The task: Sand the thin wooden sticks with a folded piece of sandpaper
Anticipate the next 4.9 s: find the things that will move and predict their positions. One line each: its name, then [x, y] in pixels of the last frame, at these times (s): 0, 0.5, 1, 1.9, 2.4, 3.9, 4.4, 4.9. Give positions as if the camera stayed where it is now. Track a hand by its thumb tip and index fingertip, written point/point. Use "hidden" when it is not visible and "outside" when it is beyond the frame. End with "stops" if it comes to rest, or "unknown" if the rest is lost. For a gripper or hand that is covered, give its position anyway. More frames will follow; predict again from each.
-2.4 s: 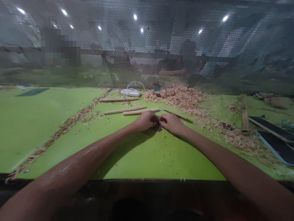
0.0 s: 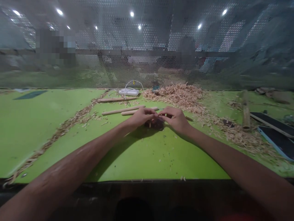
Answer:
left hand: [159, 117]/[157, 118] [161, 116]/[158, 120] [161, 114]/[159, 117] [159, 125]/[158, 126] [176, 210]/[167, 203] [129, 121]/[128, 122] [158, 123]/[157, 113] [157, 119]/[157, 113]

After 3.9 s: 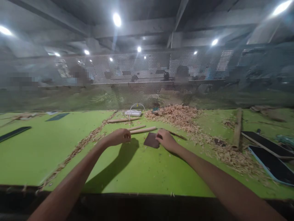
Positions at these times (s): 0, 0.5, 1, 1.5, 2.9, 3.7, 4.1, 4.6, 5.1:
dark brown sandpaper piece: [152, 140] [152, 140] [152, 140] [153, 142] [152, 127] stops
left hand: [130, 140]/[130, 140] [156, 141]/[156, 131] [155, 137]/[155, 132] [161, 147]/[160, 138] [154, 128]/[154, 124] [156, 131]/[156, 122] [157, 131]/[156, 127] [159, 136]/[157, 130] [160, 136]/[158, 131]
right hand: [157, 137]/[157, 139] [163, 128]/[165, 130] [166, 131]/[164, 132] [162, 138]/[160, 141] [159, 132]/[161, 135] [157, 132]/[161, 138] [158, 134]/[160, 136] stops

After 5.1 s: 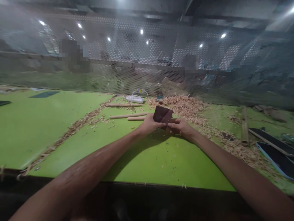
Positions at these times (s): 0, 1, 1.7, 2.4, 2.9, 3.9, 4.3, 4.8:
left hand: [167, 125]/[165, 120] [166, 126]/[166, 120] [166, 127]/[165, 120] [166, 123]/[164, 118] [167, 125]/[166, 119] [165, 124]/[163, 119] [162, 119]/[160, 115] [163, 121]/[162, 116]
right hand: [166, 124]/[167, 127] [164, 124]/[166, 127] [164, 125]/[167, 126] [164, 123]/[165, 123] [163, 121]/[166, 123] [165, 122]/[166, 122] [164, 121]/[164, 122] [164, 123]/[163, 122]

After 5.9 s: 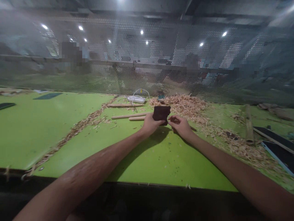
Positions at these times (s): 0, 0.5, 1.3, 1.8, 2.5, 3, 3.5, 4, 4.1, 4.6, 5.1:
dark brown sandpaper piece: [161, 115] [164, 116] [163, 117] [163, 116] [163, 118] [164, 119] [165, 120] [164, 119] [163, 119] [164, 119] [162, 117]
left hand: [166, 121]/[164, 117] [169, 125]/[167, 119] [167, 125]/[165, 119] [166, 124]/[163, 124] [167, 126]/[166, 121] [168, 128]/[167, 122] [170, 130]/[169, 122] [169, 128]/[167, 121] [168, 127]/[167, 121] [169, 128]/[167, 123] [168, 126]/[166, 120]
right hand: [166, 122]/[168, 121] [166, 121]/[169, 122] [166, 124]/[169, 123] [166, 122]/[171, 125] [165, 125]/[169, 125] [164, 125]/[170, 126] [165, 126]/[172, 127] [167, 127]/[170, 126] stops

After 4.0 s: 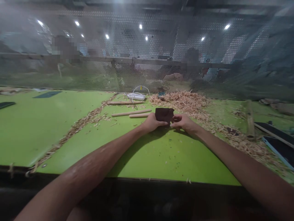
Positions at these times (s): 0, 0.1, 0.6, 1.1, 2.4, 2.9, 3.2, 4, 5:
left hand: [169, 125]/[168, 118] [169, 124]/[167, 118] [169, 125]/[167, 119] [168, 123]/[167, 116] [168, 122]/[166, 118] [169, 120]/[166, 118] [168, 119]/[166, 117] [167, 124]/[165, 121] [166, 126]/[163, 123]
right hand: [168, 124]/[171, 123] [168, 123]/[171, 122] [164, 121]/[171, 123] [166, 119]/[170, 122] [166, 120]/[171, 122] [166, 120]/[171, 121] [165, 118]/[170, 120] [165, 123]/[171, 127] [168, 126]/[172, 128]

